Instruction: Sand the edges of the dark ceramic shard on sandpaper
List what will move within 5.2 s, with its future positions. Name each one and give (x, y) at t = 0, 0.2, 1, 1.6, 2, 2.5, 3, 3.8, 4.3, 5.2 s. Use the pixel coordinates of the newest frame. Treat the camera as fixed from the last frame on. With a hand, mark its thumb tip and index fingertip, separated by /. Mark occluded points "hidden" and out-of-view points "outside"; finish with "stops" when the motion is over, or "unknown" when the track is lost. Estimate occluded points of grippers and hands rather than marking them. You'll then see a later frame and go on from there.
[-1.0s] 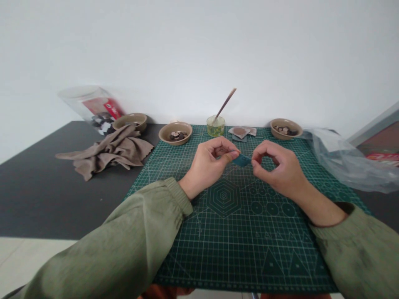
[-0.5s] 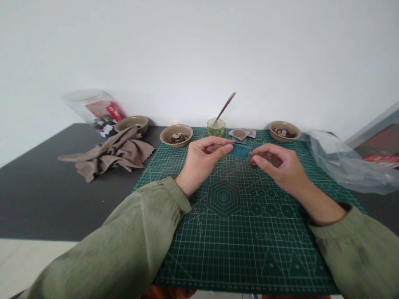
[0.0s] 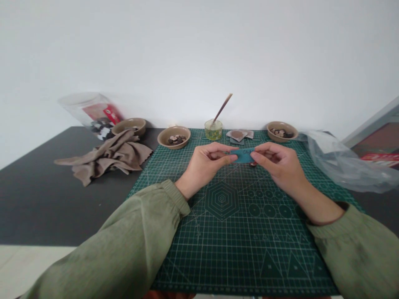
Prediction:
light grey sandpaper square with teal back: (243, 155) (244, 155) (247, 147) (246, 150) (246, 152) (239, 170) (240, 172) (242, 177) (244, 180) (243, 176)
dark ceramic shard: (253, 164) (253, 164) (253, 164) (253, 164) (253, 164) (253, 163) (255, 157) (255, 157) (247, 173) (252, 171)
left hand: (240, 158)/(238, 151) (238, 151)/(238, 143) (238, 152)/(239, 148) (241, 155)/(238, 153) (241, 155)/(240, 153) (235, 165)/(238, 158) (235, 179)/(244, 174) (239, 188)/(246, 177) (242, 194)/(244, 178) (240, 196)/(248, 181)
right hand: (250, 155)/(252, 154) (251, 155)/(253, 152) (255, 153)/(254, 153) (266, 151)/(261, 141) (253, 155)/(256, 160) (252, 166)/(255, 162) (254, 160)/(254, 157) (254, 161)/(252, 159) (249, 176)/(246, 174) (251, 173)/(250, 171)

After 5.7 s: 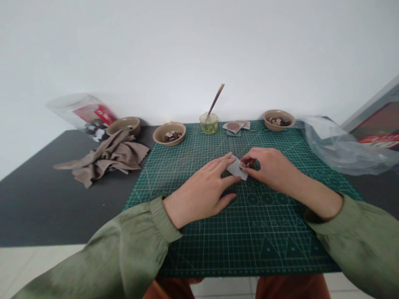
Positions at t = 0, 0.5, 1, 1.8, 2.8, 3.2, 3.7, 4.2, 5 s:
dark ceramic shard: (243, 165) (238, 164) (237, 163) (237, 165) (237, 166) (238, 167) (238, 163) (234, 167) (237, 168)
left hand: (235, 195)/(242, 180) (234, 190)/(239, 174) (231, 188)/(241, 171) (229, 188)/(239, 173) stops

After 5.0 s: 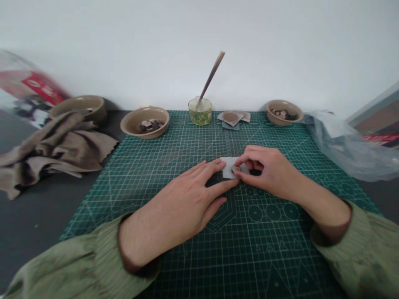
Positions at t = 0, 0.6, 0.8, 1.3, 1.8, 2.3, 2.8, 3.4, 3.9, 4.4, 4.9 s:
dark ceramic shard: (236, 169) (229, 166) (239, 166) (228, 170) (238, 167) (230, 165) (237, 169) (230, 168) (237, 167) (231, 165) (245, 153)
right hand: (236, 170)/(236, 167) (234, 168)/(234, 167) (234, 169)/(234, 167) (234, 171)/(233, 170) (234, 169)/(235, 168) (234, 169)/(234, 168) (235, 170)/(236, 168) (234, 169)/(235, 168) (234, 170)/(235, 168) (234, 168)/(235, 167) (238, 157)/(239, 154)

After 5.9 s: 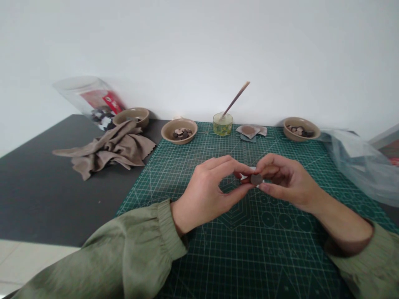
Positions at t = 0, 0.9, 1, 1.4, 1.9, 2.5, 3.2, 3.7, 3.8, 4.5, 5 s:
dark ceramic shard: (256, 179) (261, 183) (259, 183) (259, 184) (259, 184) (273, 162) (272, 161) (272, 161) (272, 161) hidden hidden
worn sandpaper square with large brown patch: (248, 130) (248, 130) (248, 130) (248, 130) (248, 130) (248, 130) (248, 130) (251, 124) (251, 123) (251, 154) (250, 146)
left hand: (252, 185)/(255, 176) (259, 188)/(256, 178) (259, 191)/(256, 178) (259, 193)/(256, 179) (258, 191)/(254, 180) (242, 184)/(249, 170) (239, 176)/(244, 165) (240, 176)/(243, 164) (239, 172)/(240, 157) (233, 160)/(237, 164) (237, 158)/(229, 158)
right hand: (257, 190)/(257, 176) (259, 194)/(260, 179) (259, 194)/(260, 179) (260, 195)/(259, 179) (259, 196)/(259, 179) (278, 162)/(271, 158) (261, 132)/(267, 127) unknown

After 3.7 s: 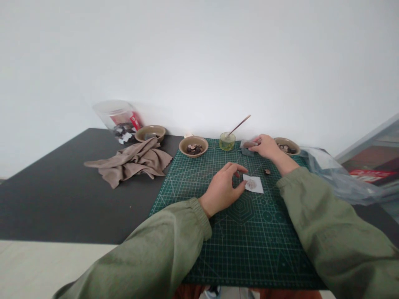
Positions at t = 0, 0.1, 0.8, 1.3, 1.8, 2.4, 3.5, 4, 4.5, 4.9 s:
worn sandpaper square with large brown patch: (250, 143) (251, 142) (257, 166) (256, 161) (256, 164) (253, 165) (255, 168) (254, 168) (253, 169) (250, 172)
left hand: (245, 183)/(247, 173) (244, 180)/(244, 168) (242, 170)/(245, 174) (244, 169)/(238, 169) (248, 166)/(242, 165) (246, 168)/(241, 169) (250, 171)/(246, 166) (252, 172)/(248, 168) (251, 170)/(249, 172) (253, 172)/(251, 170)

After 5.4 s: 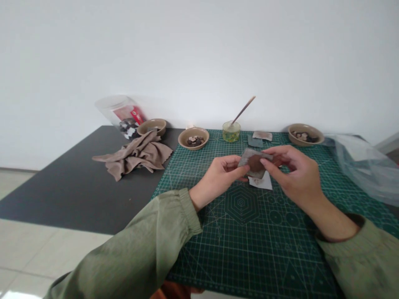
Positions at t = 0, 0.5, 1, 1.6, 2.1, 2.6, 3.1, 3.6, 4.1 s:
left hand: (255, 168)/(256, 166) (254, 165)/(252, 166) (252, 164)/(245, 164) (250, 161)/(246, 162) (249, 161)/(244, 161) (250, 164)/(244, 154) (252, 166)/(247, 159) (249, 160)/(242, 159) (247, 158)/(243, 158)
right hand: (262, 161)/(263, 155) (256, 167)/(253, 160) (256, 165)/(253, 164) (259, 160)/(258, 165) (260, 161)/(260, 166) (265, 152)/(254, 158) (258, 163)/(260, 161) (260, 160)/(262, 160) (260, 160)/(260, 152)

